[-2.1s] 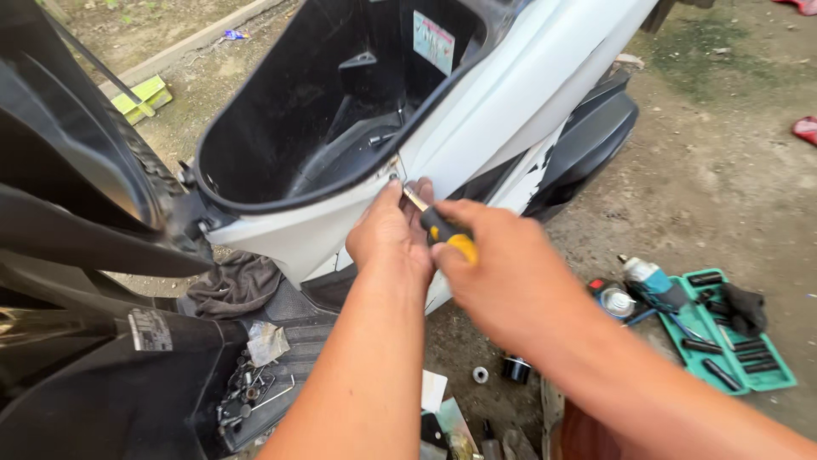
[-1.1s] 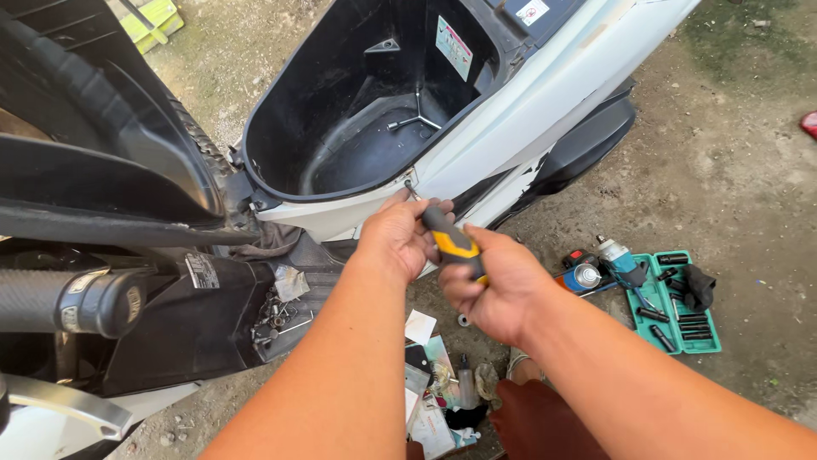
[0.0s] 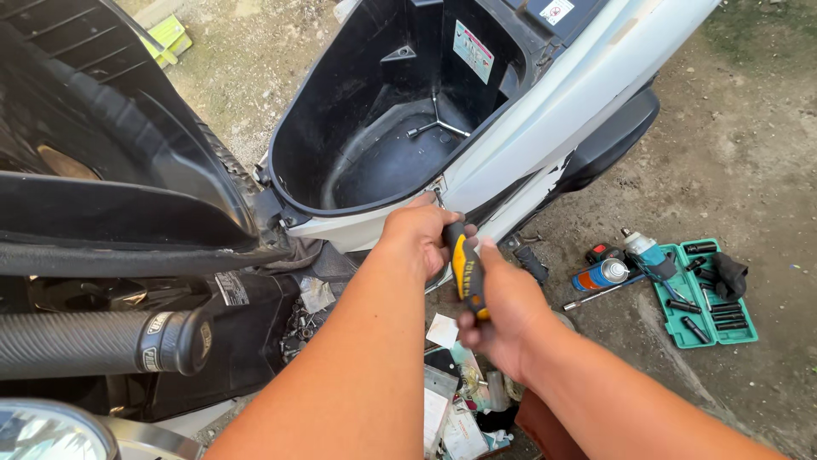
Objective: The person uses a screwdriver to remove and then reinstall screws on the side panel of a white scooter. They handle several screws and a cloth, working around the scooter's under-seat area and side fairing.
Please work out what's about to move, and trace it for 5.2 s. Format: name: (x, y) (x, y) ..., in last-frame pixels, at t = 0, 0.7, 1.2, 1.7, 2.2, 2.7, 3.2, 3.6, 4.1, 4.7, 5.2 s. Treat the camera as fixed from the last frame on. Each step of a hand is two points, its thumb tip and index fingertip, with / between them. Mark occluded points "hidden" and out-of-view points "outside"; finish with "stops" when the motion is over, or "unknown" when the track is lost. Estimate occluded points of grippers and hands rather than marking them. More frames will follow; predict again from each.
black and yellow screwdriver: (466, 266) (474, 251) (478, 247) (481, 246) (484, 251) (481, 251) (475, 233) (481, 232) (474, 237) (452, 234) (469, 227)
left hand: (456, 214)/(430, 195) (467, 208)/(434, 192) (474, 207)/(438, 191) (470, 211)/(433, 195) (470, 208)/(436, 190) (472, 205)/(437, 195) (471, 199)/(444, 193) (471, 205)/(439, 196) (461, 198)/(464, 200) (449, 190)/(456, 194) (458, 202)/(447, 197)
right hand: (477, 254)/(472, 275) (486, 231)/(475, 240) (479, 217)/(470, 231) (485, 233)/(469, 246) (491, 239)/(478, 257) (478, 228)/(480, 238) (465, 225)/(485, 217) (468, 223)/(483, 221) (470, 223)/(469, 236) (467, 215)/(464, 196) (464, 236)/(471, 210)

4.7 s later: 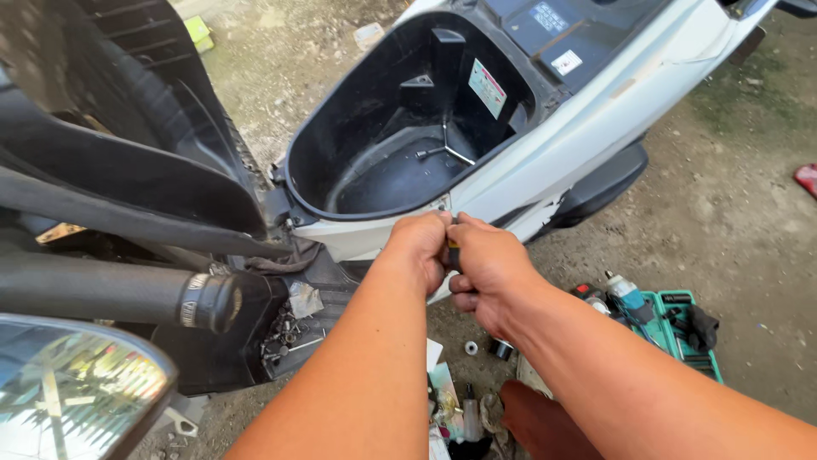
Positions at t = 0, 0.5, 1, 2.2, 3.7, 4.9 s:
black and yellow screwdriver: (451, 252) (468, 247) (468, 254) (396, 303) (363, 417) (355, 387)
black scooter seat: (128, 141) (128, 141) (128, 141) (381, 7) (392, 216) hidden
left hand: (452, 211)/(457, 215) (460, 223)/(448, 218) (437, 241)/(446, 236) (368, 266)/(378, 269) (342, 398)/(346, 394) (348, 375)/(351, 370)
right hand: (469, 233)/(467, 216) (464, 253)/(472, 230) (463, 235)/(453, 259) (400, 115)/(391, 96) (354, 362)/(377, 366) (348, 317)/(342, 299)

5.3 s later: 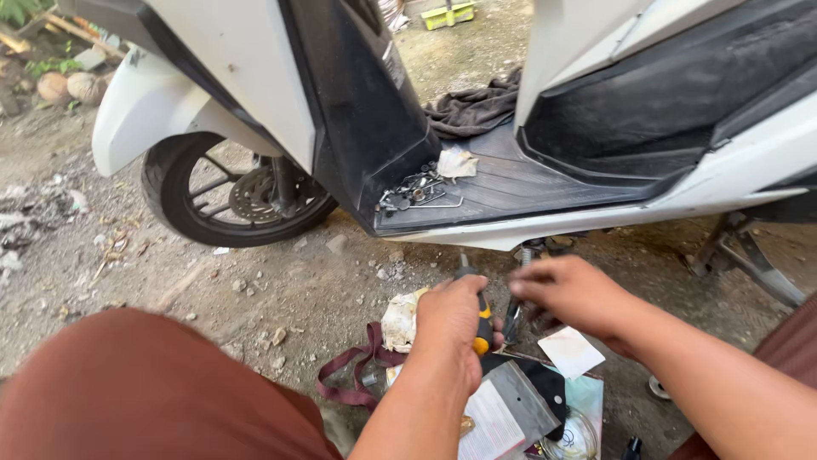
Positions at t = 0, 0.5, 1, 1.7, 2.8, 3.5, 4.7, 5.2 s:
black and yellow screwdriver: (479, 310) (450, 264) (446, 219) (454, 206) (480, 251) (428, 218) (414, 225) (401, 226)
dark grey cloth: (475, 107) (475, 107) (475, 107) (491, 112) (520, 102) (446, 139) stops
left hand: (480, 274)/(479, 277) (462, 235)/(458, 219) (454, 214)/(451, 204) (463, 199)/(457, 188) (466, 217)/(474, 203) (437, 210)/(440, 201) (425, 218)/(426, 208) (409, 217)/(396, 219)
right hand: (512, 287)/(507, 289) (503, 225)/(499, 228) (484, 153)/(484, 137) (511, 117)/(507, 105) (562, 113)/(558, 83) (463, 168)/(457, 144) (467, 143)/(472, 144) (473, 139)/(472, 130)

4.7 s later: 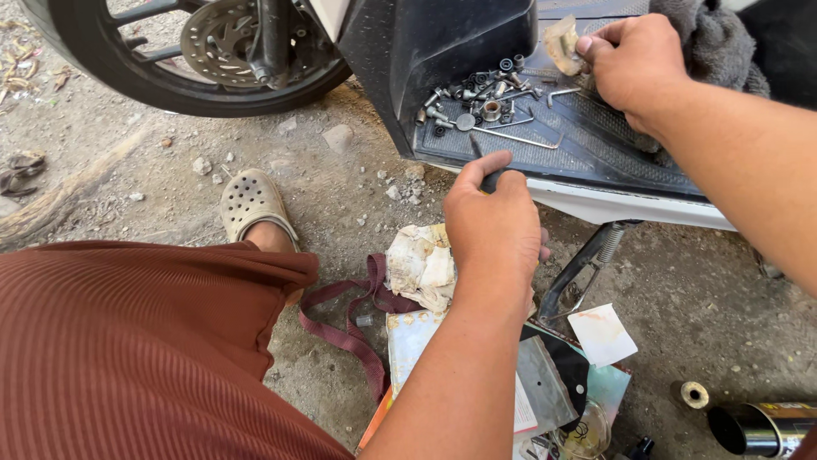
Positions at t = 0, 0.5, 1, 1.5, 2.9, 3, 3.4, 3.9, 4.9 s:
black and yellow screwdriver: (492, 181) (471, 179) (480, 180) (472, 187) (484, 184) (481, 181) (483, 178) (519, 205) (552, 140)
small crumpled plastic packet: (563, 46) (563, 52) (563, 52) (563, 52) (552, 33) (552, 37) (553, 53) (576, 57) (576, 57)
left hand: (518, 180)/(515, 156) (496, 174)/(461, 161) (507, 178)/(479, 174) (500, 182)/(470, 177) (506, 180)/(475, 176) (504, 181)/(480, 178) (505, 175)/(476, 176) (516, 174)/(506, 172) (540, 270)/(553, 277)
right hand: (579, 43)/(583, 46) (595, 38)/(596, 21) (517, 115)/(505, 93) (507, 123)/(489, 97) (546, 56)/(557, 43) (539, 62)/(552, 49) (552, 48)/(570, 39) (549, 205)/(537, 229) (667, 293)/(636, 260)

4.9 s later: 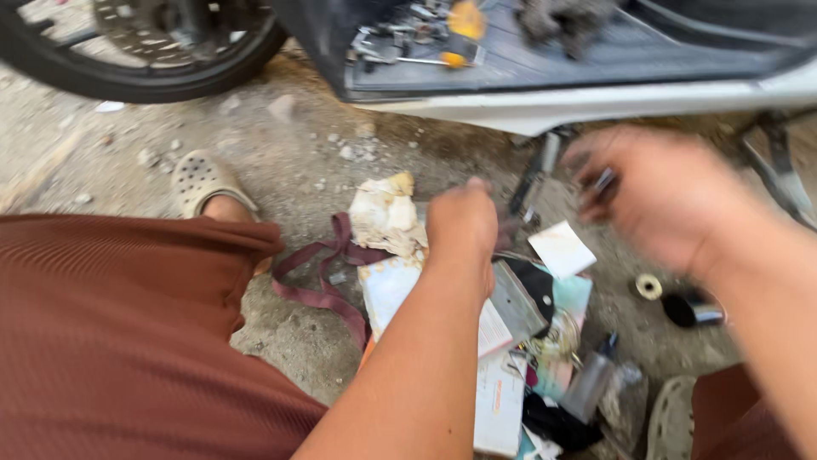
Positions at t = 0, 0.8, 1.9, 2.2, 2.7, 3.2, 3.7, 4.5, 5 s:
clear parts bag with white label: (508, 313) (508, 313) (508, 313) (508, 313) (508, 313) (508, 313) (508, 313) (546, 313) (461, 314)
left hand: (486, 183)/(500, 192) (510, 332)/(505, 315) (469, 438)/(439, 421) outside outside outside/(535, 449) (453, 406)/(466, 390) (464, 384)/(467, 381) (453, 376)/(444, 364)
right hand: (598, 180)/(570, 158) (528, 298)/(503, 281) (586, 458)/(588, 454) outside outside outside/(551, 457) (497, 373)/(487, 344) (567, 325)/(565, 291) (562, 343)/(567, 312)

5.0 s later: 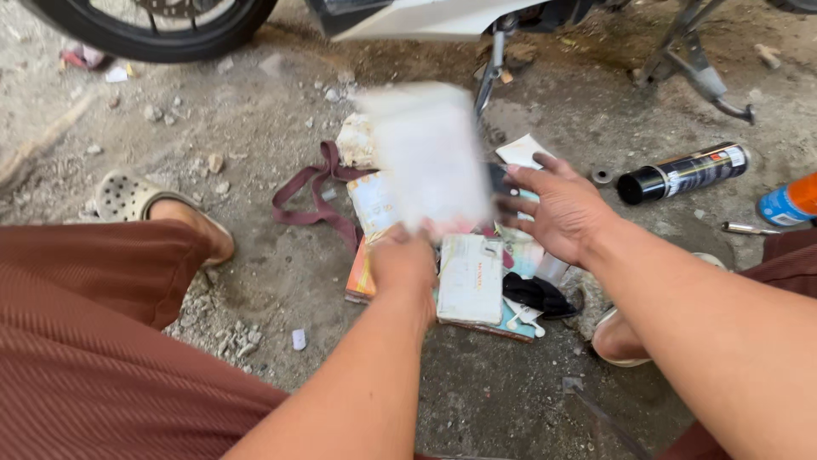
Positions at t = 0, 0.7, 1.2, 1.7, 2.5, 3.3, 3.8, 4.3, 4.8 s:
clear parts bag with white label: (424, 156) (238, 199) (294, 187) (412, 194) (308, 238) hidden hidden hidden hidden
white and gold packet: (374, 204) (390, 205) (456, 158) (432, 204) (324, 226) (395, 173) stops
left hand: (425, 219)/(418, 219) (276, 245)/(283, 245) (312, 227)/(323, 225) (405, 210)/(430, 218) (313, 249)/(312, 250) (441, 220)/(446, 218) (445, 213)/(437, 199) (492, 144)/(478, 134) (599, 177)/(583, 163)
right hand: (514, 187)/(518, 172) (414, 206)/(414, 220) (500, 137)/(469, 133) (442, 220)/(442, 213) (495, 211)/(505, 192) (540, 178)/(535, 179) (523, 134)/(512, 130) (531, 113)/(520, 115) (646, 156)/(632, 156)

